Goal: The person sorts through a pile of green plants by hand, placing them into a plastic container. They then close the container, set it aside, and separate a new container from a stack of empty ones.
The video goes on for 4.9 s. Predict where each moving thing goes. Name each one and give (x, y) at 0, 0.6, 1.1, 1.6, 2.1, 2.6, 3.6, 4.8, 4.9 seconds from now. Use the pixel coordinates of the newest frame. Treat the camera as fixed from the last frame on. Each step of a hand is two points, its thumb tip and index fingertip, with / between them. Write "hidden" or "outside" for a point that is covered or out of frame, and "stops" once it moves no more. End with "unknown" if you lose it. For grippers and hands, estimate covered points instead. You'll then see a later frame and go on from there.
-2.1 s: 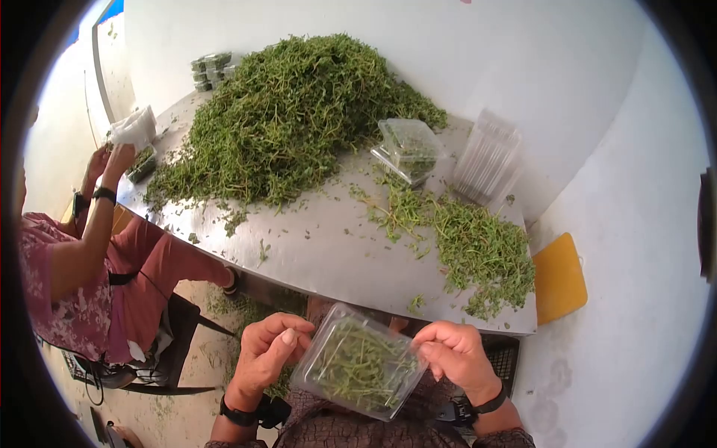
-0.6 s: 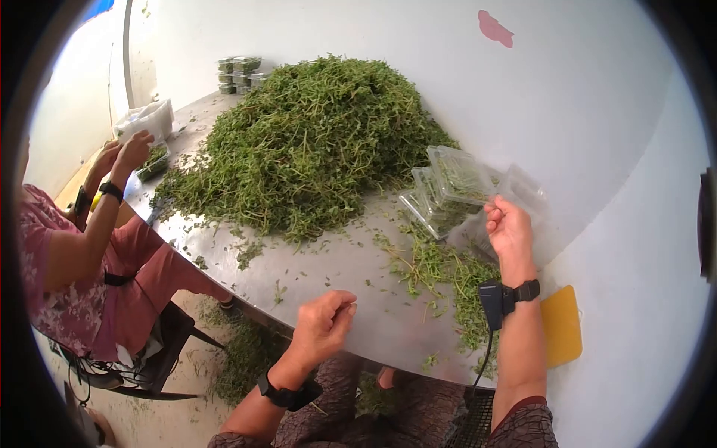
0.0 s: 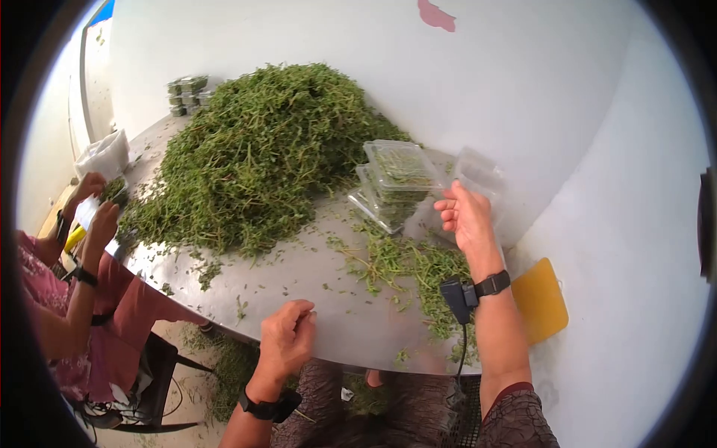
right hand: (456, 179)/(443, 194) (484, 196)/(486, 189) (487, 192)/(484, 190) (493, 193)/(490, 193) (487, 195)/(492, 194) (490, 190)/(493, 184) (497, 190)/(491, 189) (516, 156)/(519, 156) (515, 161)/(516, 161)

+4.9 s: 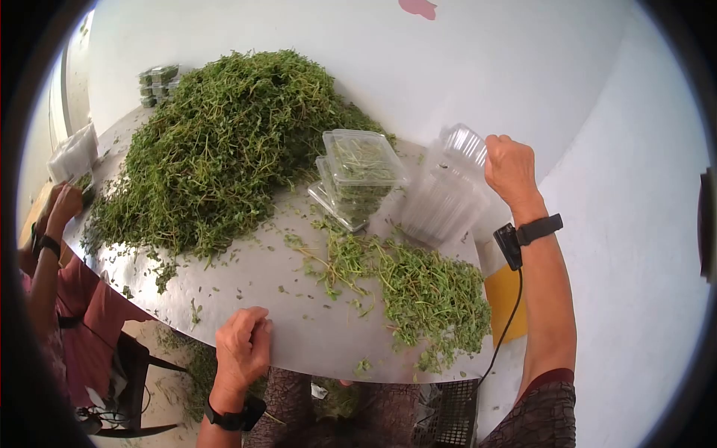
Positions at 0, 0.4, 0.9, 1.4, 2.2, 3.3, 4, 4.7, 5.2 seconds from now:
empty clear clamshell container: (454, 166) (462, 161) (500, 150) (380, 308) (342, 316) (326, 294) (394, 302) (415, 306) (465, 311)
left hand: (264, 327)/(265, 316) (281, 329)/(284, 321) (377, 299)/(373, 281) (301, 357)/(383, 303) (333, 412)/(278, 301) (310, 388)/(288, 300) (377, 391)/(330, 294) (369, 414)/(340, 308) (381, 402)/(410, 372)
right hand: (492, 154)/(493, 154) (500, 153)/(499, 149) (552, 156)/(550, 142) (502, 319)/(512, 307) (378, 362)/(388, 343) (408, 368)/(409, 358) (407, 392)/(405, 378) (391, 401)/(393, 389) (404, 372)/(405, 357)

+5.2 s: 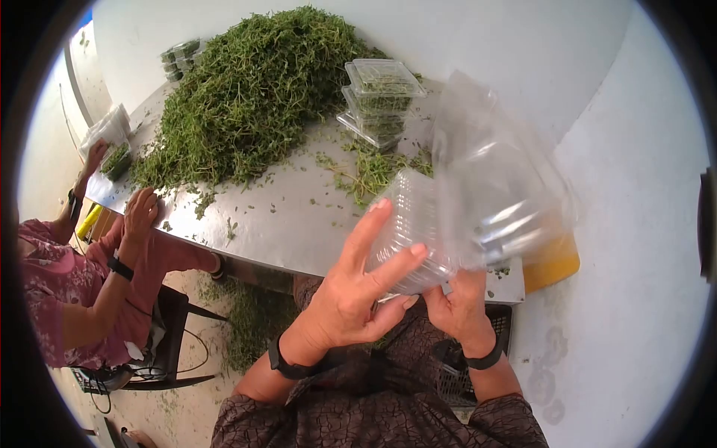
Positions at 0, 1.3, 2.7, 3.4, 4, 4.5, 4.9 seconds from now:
empty clear clamshell container: (482, 196) (462, 225) (493, 247) (450, 199) (398, 150) (520, 236) (535, 224)
empty clear clamshell container: hidden hidden hidden hidden (359, 153) (394, 186) (394, 186)
empty clear clamshell container: hidden hidden (338, 149) (284, 144) hidden hidden hidden
left hand: (401, 296)/(426, 247) (382, 291)/(400, 240) (256, 241)/(271, 163) (216, 256)/(222, 176) (337, 279)/(305, 175) (439, 348)/(428, 249) (446, 348)/(466, 267)
right hand: (427, 269)/(427, 248) (482, 265)/(458, 257) (521, 260)/(507, 256) (415, 220)/(415, 208) (411, 267)/(410, 249) (456, 290)/(473, 267) (477, 332)/(522, 266)

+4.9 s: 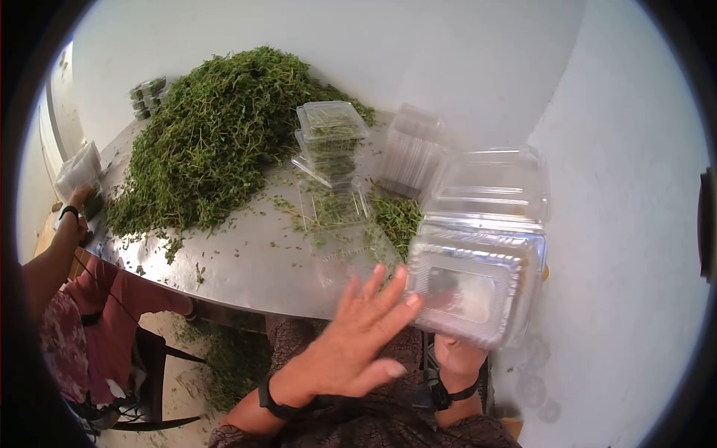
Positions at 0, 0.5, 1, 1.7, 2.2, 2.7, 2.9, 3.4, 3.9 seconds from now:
empty clear clamshell container: (479, 246) (448, 260) (381, 257) (388, 258) (401, 265) (414, 268) (415, 269) (405, 278) (470, 268)
empty clear clamshell container: hidden hidden hidden hidden hidden hidden hidden (374, 262) (402, 275)
left hand: (404, 371)/(413, 295) (379, 356)/(353, 253) (331, 353)/(350, 256) (309, 331)/(342, 266) (324, 329)/(350, 260) (366, 342)/(349, 248) (359, 343)/(350, 247) (329, 329)/(327, 243) (374, 394)/(310, 225)
right hand: (434, 353)/(472, 287) (417, 320)/(435, 286) (365, 351)/(353, 325) (369, 351)/(359, 334) (370, 375)/(368, 344) (351, 394)/(362, 355) (358, 393)/(368, 355) (390, 377)/(395, 353) (415, 348)/(412, 340)

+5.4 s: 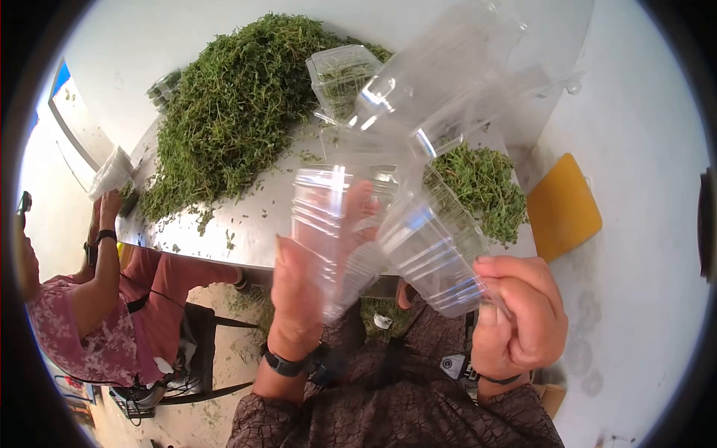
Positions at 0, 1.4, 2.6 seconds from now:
empty clear clamshell container: (454, 202) (421, 184) (484, 60)
empty clear clamshell container: (364, 162) (391, 208) hidden
left hand: (261, 243)/(334, 173) (319, 229)/(397, 207) (303, 236)/(301, 208)
right hand: (479, 294)/(488, 282) (472, 306)/(510, 234) (510, 57)/(515, 73)

